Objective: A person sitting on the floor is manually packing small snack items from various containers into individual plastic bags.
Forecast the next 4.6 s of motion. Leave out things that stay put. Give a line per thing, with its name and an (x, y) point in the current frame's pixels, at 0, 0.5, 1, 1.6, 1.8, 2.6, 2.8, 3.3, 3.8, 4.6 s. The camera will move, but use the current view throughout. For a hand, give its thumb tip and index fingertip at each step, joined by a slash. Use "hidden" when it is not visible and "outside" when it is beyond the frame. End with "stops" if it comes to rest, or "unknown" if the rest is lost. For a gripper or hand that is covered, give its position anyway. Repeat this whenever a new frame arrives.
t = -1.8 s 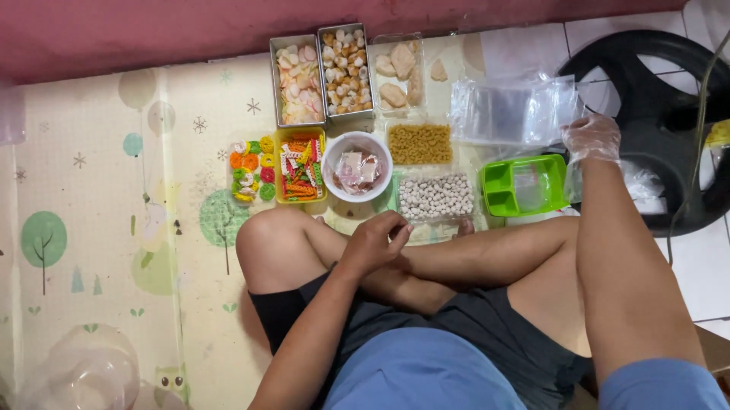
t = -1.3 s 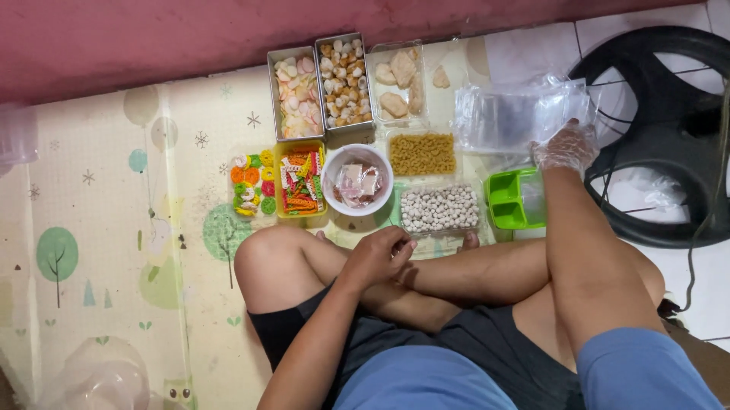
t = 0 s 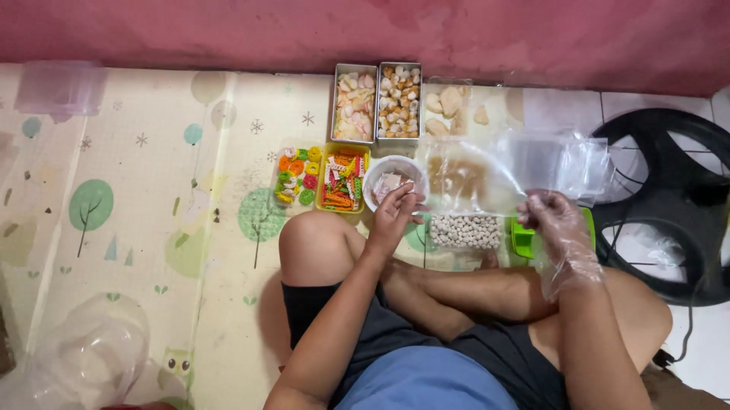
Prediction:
clear plastic bag: (470, 182) (435, 232) (430, 236) (435, 251) (434, 249) (439, 235) (440, 238) (440, 237) (437, 238) (441, 243)
left hand: (410, 200)/(412, 187) (430, 227)/(428, 224) (430, 233)/(423, 243) (435, 235)/(427, 239) (431, 233)/(423, 235) (426, 222)/(425, 218) (427, 228)/(427, 226) (426, 228)/(426, 223) (425, 226)/(426, 221) (461, 282)/(436, 211)
right hand: (532, 201)/(531, 196) (442, 238)/(450, 221) (432, 251)/(431, 238) (441, 244)/(436, 242) (432, 246)/(434, 236) (447, 229)/(453, 222) (452, 235)/(459, 229) (454, 233)/(460, 227) (452, 234)/(448, 227) (454, 235)/(452, 238)

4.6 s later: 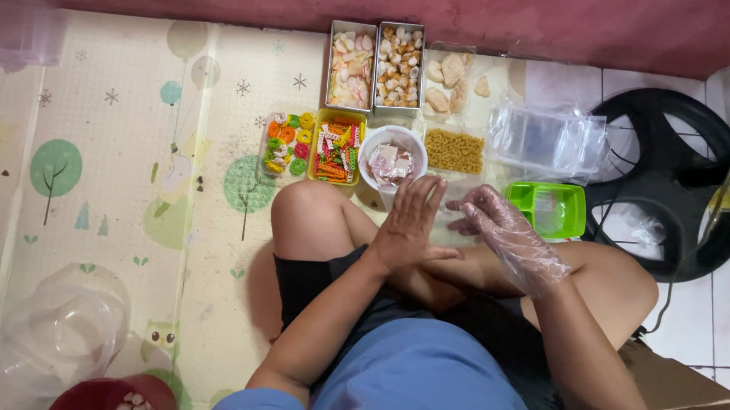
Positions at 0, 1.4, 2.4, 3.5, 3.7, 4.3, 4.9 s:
clear plastic bag: (449, 214) (424, 206) (411, 210) (256, 145) (214, 153) (205, 218) (204, 216)
left hand: (466, 255)/(446, 181) (416, 188)/(413, 182) (410, 189)/(405, 196) (294, 146)/(225, 127) (261, 160)/(204, 132) (239, 211)/(155, 213) (239, 211)/(160, 210)
right hand: (465, 205)/(460, 210) (433, 236)/(429, 194) (418, 247)/(412, 214) (289, 159)/(272, 146) (249, 168)/(231, 157) (300, 176)/(299, 157) (288, 156)/(284, 143)

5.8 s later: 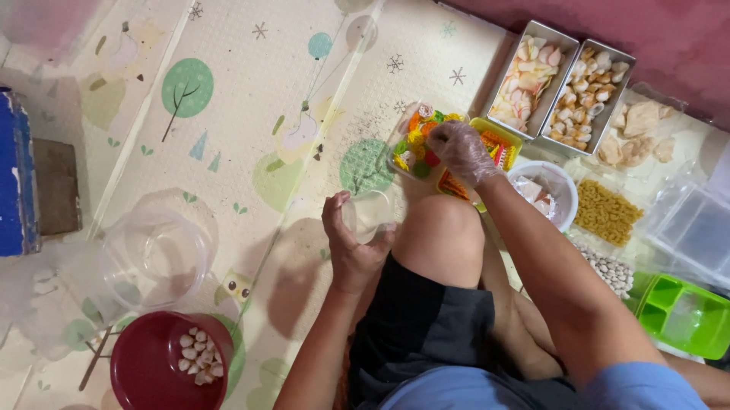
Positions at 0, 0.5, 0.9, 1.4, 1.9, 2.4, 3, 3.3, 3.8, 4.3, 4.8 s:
clear plastic bag: (367, 216) (382, 212) (373, 211) (369, 213) (371, 214) (368, 214) (380, 208) (408, 192) (428, 185) (434, 161) (454, 165)
green flower-shaped cracker: hidden hidden (370, 223) (368, 223) (368, 225) (370, 224) (374, 222) (381, 214) (398, 197) (419, 176) (440, 187)
red and white wavy stick cracker: hidden hidden hidden hidden hidden (478, 153) (491, 161) (507, 166) (457, 191) (428, 183) (461, 178)
left hand: (395, 222)/(341, 195) (409, 221)/(362, 187) (401, 219)/(349, 190) (398, 223)/(343, 191) (398, 223)/(344, 193) (396, 224)/(344, 193) (408, 217)/(360, 185) (428, 208)/(392, 163) (446, 205)/(419, 156) (464, 185)/(401, 133) (481, 183)/(423, 136)
right hand: (427, 143)/(429, 138) (397, 206)/(392, 197) (480, 148)/(477, 141) (458, 183)/(473, 148) (465, 178)/(471, 153) (481, 163)/(477, 152) (492, 169)/(492, 155) (497, 174)/(498, 163) (464, 197)/(446, 179) (521, 156)/(520, 141) (504, 156)/(506, 148)

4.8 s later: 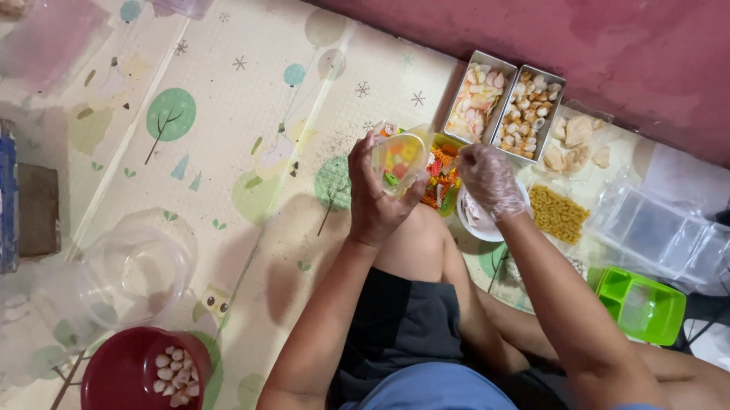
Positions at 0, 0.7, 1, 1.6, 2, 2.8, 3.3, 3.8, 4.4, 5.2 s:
clear plastic bag: (401, 158) (450, 164) (438, 151) (428, 141) (429, 139) (431, 146) stops
green flower-shaped cracker: (391, 179) hidden hidden (425, 152) (425, 150) (420, 163) hidden hidden hidden hidden
red and white wavy stick cracker: (409, 169) (449, 162) (430, 157) (418, 142) (419, 141) hidden hidden hidden hidden hidden
pale thin round cracker: hidden hidden hidden hidden hidden (468, 104) (495, 87) hidden hidden hidden
left hand: (427, 175)/(373, 133) (477, 181)/(432, 130) (473, 167)/(416, 124) (454, 155)/(407, 120) (453, 151)/(407, 120) (453, 157)/(408, 120) (461, 160)/(416, 120) (470, 170)/(418, 122) (467, 164)/(414, 123) (459, 158)/(411, 119)
right hand: (457, 161)/(459, 154) (553, 155)/(549, 142) (542, 151)/(542, 139) (454, 106)/(457, 104) (442, 118)/(451, 106) (466, 103)/(470, 99) (486, 84)/(497, 71) (444, 138)/(443, 123) (467, 104)/(454, 99) (465, 109)/(464, 105)

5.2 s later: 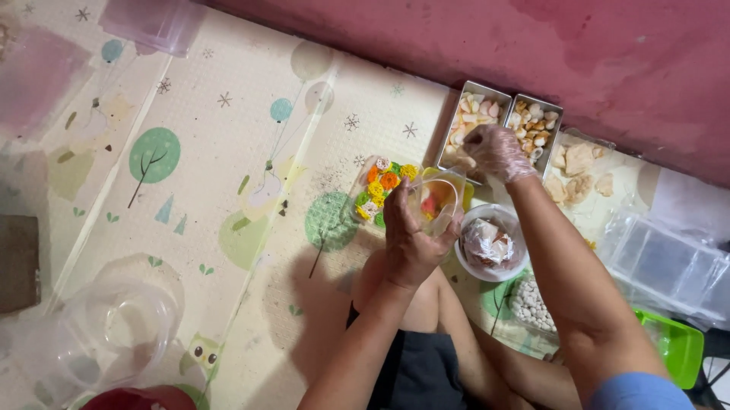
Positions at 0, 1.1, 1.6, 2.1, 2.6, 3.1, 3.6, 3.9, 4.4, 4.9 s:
clear plastic bag: (435, 204) (523, 268) (526, 270) (507, 259) (509, 252) (508, 247) (516, 252) (512, 254) (506, 250) (501, 246)
large beige snack piece: (554, 188) (554, 188) (554, 188) (554, 188) (554, 188) (568, 164) (538, 255) hidden hidden hidden
left hand: (460, 214)/(407, 177) (551, 293)/(496, 228) (541, 307)/(501, 251) (525, 285)/(483, 235) (526, 282)/(486, 232) (525, 278)/(484, 229) (537, 285)/(495, 233) (532, 287)/(491, 235) (521, 289)/(490, 235) (518, 283)/(489, 230)
right hand: (465, 147)/(463, 143) (598, 289)/(595, 275) (550, 298)/(548, 284) (571, 281)/(570, 270) (558, 195)/(567, 182) (572, 183)/(570, 180) (555, 259)/(548, 247) (546, 250)/(541, 241) (543, 188)/(547, 177) (496, 172)/(499, 149)

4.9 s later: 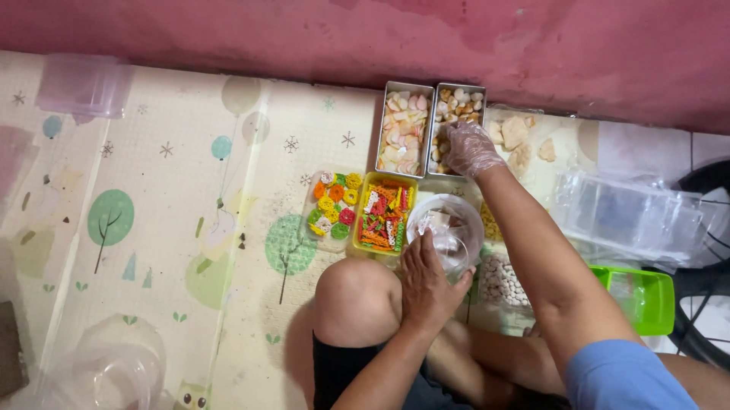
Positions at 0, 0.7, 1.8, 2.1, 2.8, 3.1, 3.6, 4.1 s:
clear plastic bag: (445, 243) (446, 245) (454, 250) (464, 251) (458, 254) (454, 249) (448, 264) (452, 255)
small white and brown snack ball: hidden (438, 135) (466, 252) hidden hidden hidden hidden hidden
left hand: (470, 275)/(428, 231) (468, 273)/(428, 230) (485, 279)/(439, 234) (487, 282)/(440, 237) (478, 274)/(422, 234) (473, 269)/(413, 230) (474, 278)/(416, 235) (472, 276)/(420, 235)
right hand: (443, 161)/(442, 136) (439, 158)/(437, 145) (474, 260)/(474, 244) (517, 266)/(516, 252) (607, 289)/(603, 278) (661, 273)/(660, 263) (475, 255)/(479, 241) (455, 240)/(455, 233)

